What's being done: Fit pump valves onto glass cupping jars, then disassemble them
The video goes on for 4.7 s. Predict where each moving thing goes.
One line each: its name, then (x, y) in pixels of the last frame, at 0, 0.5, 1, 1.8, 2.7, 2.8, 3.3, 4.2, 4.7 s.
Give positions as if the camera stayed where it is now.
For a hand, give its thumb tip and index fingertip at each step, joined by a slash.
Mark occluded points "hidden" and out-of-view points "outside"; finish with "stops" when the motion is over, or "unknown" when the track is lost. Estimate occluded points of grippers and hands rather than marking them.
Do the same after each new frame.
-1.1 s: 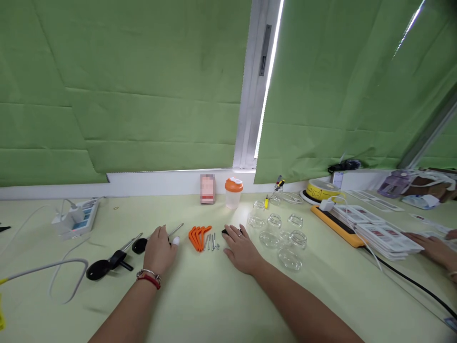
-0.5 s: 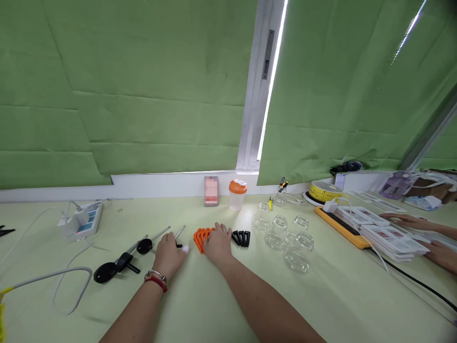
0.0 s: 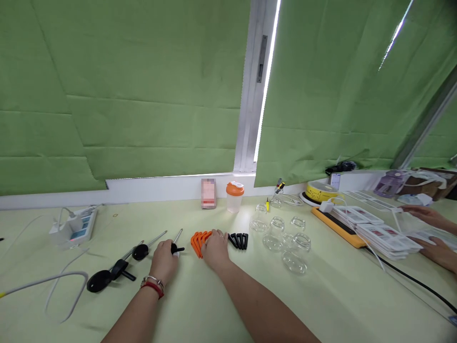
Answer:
black pump body with metal rod: (174, 247) (174, 246) (174, 243) (191, 243) (209, 254) (209, 254) (212, 256) (215, 258) (217, 260)
orange plastic lever handle: hidden hidden (206, 232) (226, 235) (242, 242) (241, 242) (239, 246) (232, 250) (230, 255)
left hand: (175, 251)/(175, 245) (172, 252)/(176, 242) (171, 249)/(178, 236) (196, 254)/(200, 236) (212, 259)/(214, 250) (212, 260)/(215, 250) (215, 261)/(216, 248) (220, 263)/(220, 249) (223, 272)/(223, 249)
right hand: (206, 243)/(205, 245) (206, 243)/(205, 244) (205, 241)/(204, 241) (226, 233)/(226, 235) (245, 248)/(244, 244) (243, 249)/(244, 245) (242, 249)/(241, 246) (238, 253)/(237, 251) (236, 254)/(237, 257)

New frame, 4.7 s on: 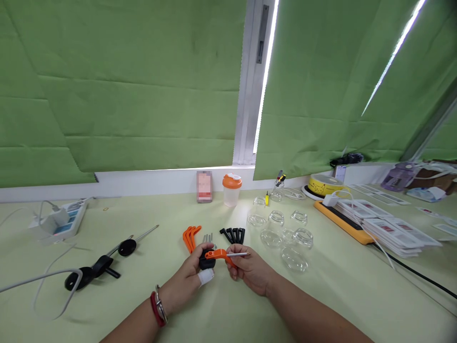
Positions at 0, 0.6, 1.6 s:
black pump body with metal rod: (207, 259) (210, 263) (209, 270)
orange plastic lever handle: (221, 254) (217, 259) (217, 265)
left hand: (213, 273)/(215, 247) (219, 279)/(220, 255) (209, 259)/(216, 259)
right hand: (228, 254)/(230, 256) (226, 257)/(228, 258) (223, 264)/(225, 262)

